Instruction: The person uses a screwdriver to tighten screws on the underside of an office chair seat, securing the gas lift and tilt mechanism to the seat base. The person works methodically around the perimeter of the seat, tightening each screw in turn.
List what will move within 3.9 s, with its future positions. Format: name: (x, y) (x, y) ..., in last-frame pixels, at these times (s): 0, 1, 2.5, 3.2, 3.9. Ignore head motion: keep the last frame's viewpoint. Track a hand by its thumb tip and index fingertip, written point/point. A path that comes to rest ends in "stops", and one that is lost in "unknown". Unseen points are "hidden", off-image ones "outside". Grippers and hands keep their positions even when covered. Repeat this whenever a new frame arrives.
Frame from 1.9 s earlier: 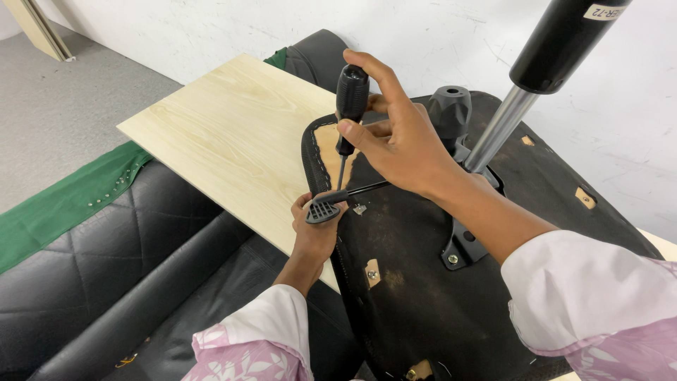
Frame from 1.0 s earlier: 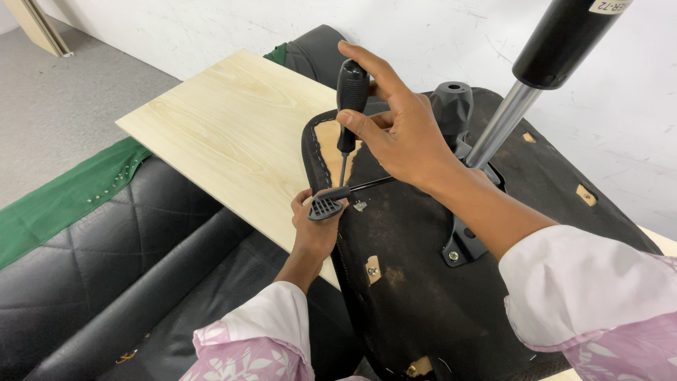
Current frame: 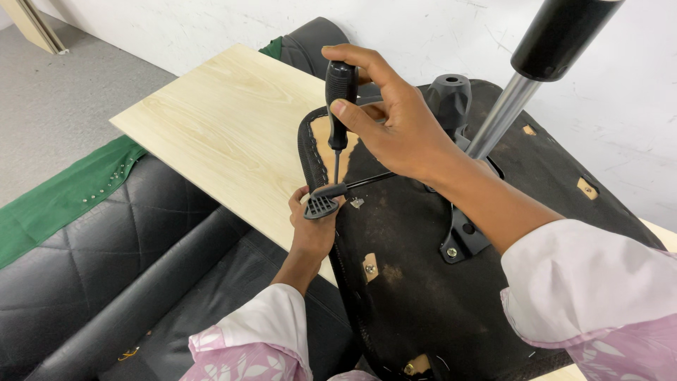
left hand: (341, 198)/(340, 190) (343, 200)/(346, 184) (349, 198)/(353, 188) stops
right hand: (332, 106)/(324, 49) (336, 102)/(329, 55) (338, 100)/(334, 53) (345, 96)/(324, 65) (344, 85)/(326, 56)

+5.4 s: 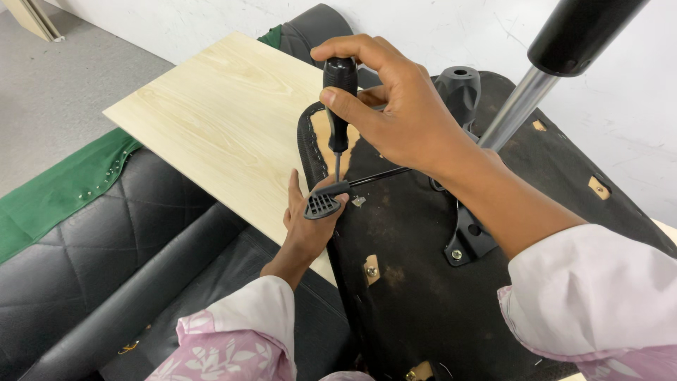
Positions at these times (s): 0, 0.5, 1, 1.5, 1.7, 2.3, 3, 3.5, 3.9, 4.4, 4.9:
black-handled screwdriver: (338, 112) (338, 113) (335, 111) (334, 110) (335, 112) (335, 115) (338, 118) (358, 113) (412, 92) (558, 192) (607, 318)
left hand: (345, 199)/(339, 181) (342, 199)/(334, 179) (337, 193)/(335, 177) (322, 196)/(336, 178) (322, 195)/(336, 177) (336, 199)/(339, 185) (347, 199)/(334, 177) (343, 197)/(338, 184) (343, 199)/(335, 182) (303, 198)/(300, 174) (303, 147)/(288, 141)
right hand: (322, 96)/(315, 54) (333, 90)/(315, 52) (341, 97)/(320, 48) (336, 85)/(318, 30) (331, 86)/(314, 39) (338, 97)/(324, 50) (338, 99)/(331, 54) (365, 88)/(368, 42) (447, 56)/(461, 18) (641, 132)/(647, 104) (600, 262)/(635, 261)

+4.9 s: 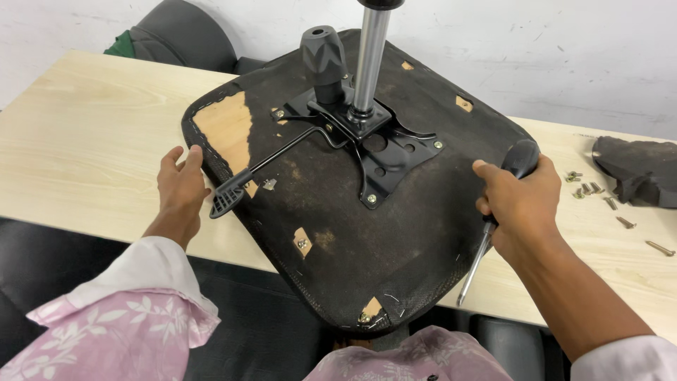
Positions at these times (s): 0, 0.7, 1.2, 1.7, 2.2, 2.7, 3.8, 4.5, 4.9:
black-handled screwdriver: (497, 210) (501, 257) (506, 246) (516, 198) (509, 167) (510, 151) (503, 224) (519, 187) (519, 187)
black office chair seat with gas lift: (362, 169) (362, 168) (362, 167) (359, 159) (346, 159) (349, 160) (345, 158) (355, 156) (357, 159)
left hand: (195, 150)/(180, 149) (216, 133)/(202, 146) (216, 140)/(208, 153) (218, 164)/(216, 179) (219, 191)/(218, 209) (233, 214)/(203, 243) (233, 216)/(235, 239) (273, 242)/(280, 271) (279, 250)/(215, 302)
right hand: (479, 166)/(504, 157) (481, 217)/(500, 220) (487, 207)/(503, 214) (493, 169)/(505, 174) (482, 147)/(492, 147) (478, 132)/(487, 129) (466, 194)/(492, 174) (476, 164)/(497, 146) (476, 157)/(505, 141)

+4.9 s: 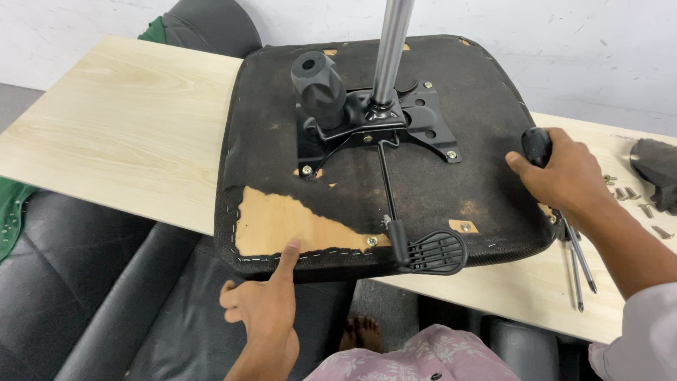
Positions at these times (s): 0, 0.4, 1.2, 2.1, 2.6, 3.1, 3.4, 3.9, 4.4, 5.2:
black-handled screwdriver: (552, 193) (511, 134) (432, 145) (412, 175) (407, 172) (405, 178) (403, 175) (389, 176) (384, 181) (399, 193)
left hand: (295, 245)/(228, 293) (341, 241)/(324, 229) (373, 255)/(369, 248) (376, 258)/(371, 248) (377, 257)/(372, 248) (378, 257)/(372, 248) (375, 258)/(364, 225) (386, 280)/(366, 217) (386, 279)/(361, 258) (388, 278)/(365, 221)
right hand: (507, 158)/(539, 143) (494, 88)/(490, 78) (457, 150)/(457, 79) (425, 182)/(417, 113) (410, 175)/(399, 113) (431, 179)/(410, 120) (429, 170)/(406, 119) (402, 192)/(406, 134) (406, 177)/(383, 147) (428, 194)/(397, 147)

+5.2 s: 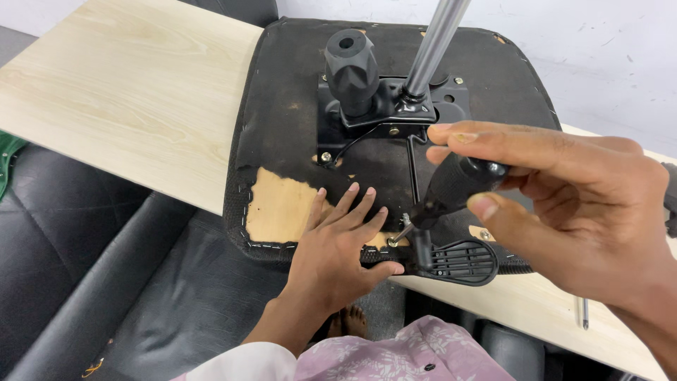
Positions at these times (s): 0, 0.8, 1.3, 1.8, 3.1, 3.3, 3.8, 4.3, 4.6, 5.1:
black-handled screwdriver: (447, 190) (449, 177) (446, 185) (441, 189) (435, 185) (443, 180) (439, 182) (431, 187) (433, 177) (433, 175)
left hand: (402, 275)/(383, 214) (400, 275)/(382, 217) (400, 275)/(382, 216) (401, 275)/(382, 216) (389, 251)/(392, 243) (388, 248)/(388, 241) (387, 249)/(386, 242) (388, 247)/(385, 240) (388, 246)/(385, 238) (391, 247)/(386, 200)
right hand: (477, 195)/(455, 141) (471, 179)/(480, 130) (469, 201)/(475, 165) (466, 200)/(454, 155) (465, 191)/(467, 158) (458, 198)/(472, 158) (454, 197)/(455, 164) (437, 207)/(422, 175) (437, 186)/(424, 140) (446, 170)/(422, 118)

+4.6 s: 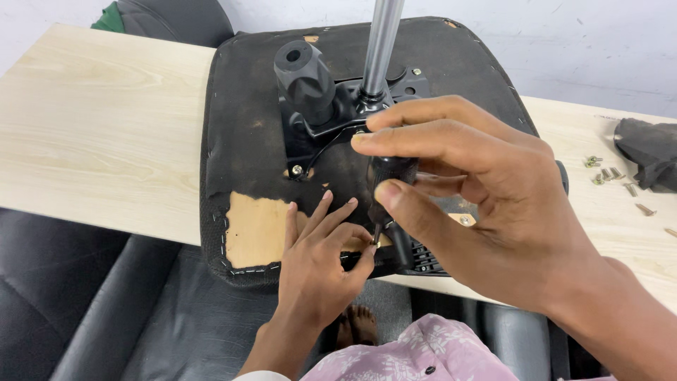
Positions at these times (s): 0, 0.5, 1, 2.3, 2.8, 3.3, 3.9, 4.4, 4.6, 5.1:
black-handled screwdriver: (388, 185) (388, 183) (387, 182) (393, 184) (395, 181) (408, 179) (400, 184) (379, 195) (385, 190) (374, 195)
left hand: (370, 251)/(366, 243) (373, 252)/(360, 205) (374, 252)/(357, 195) (373, 249)/(355, 196) (371, 250)/(355, 195) (370, 251)/(364, 199) (383, 265)/(366, 204) stops
right hand: (395, 192)/(371, 150) (400, 176)/(365, 129) (376, 192)/(376, 145) (402, 200)/(408, 158) (392, 191)/(396, 149) (425, 191)/(416, 145) (426, 190)/(404, 149) (392, 214)/(376, 173) (395, 210)/(396, 158) (406, 203)/(384, 165)

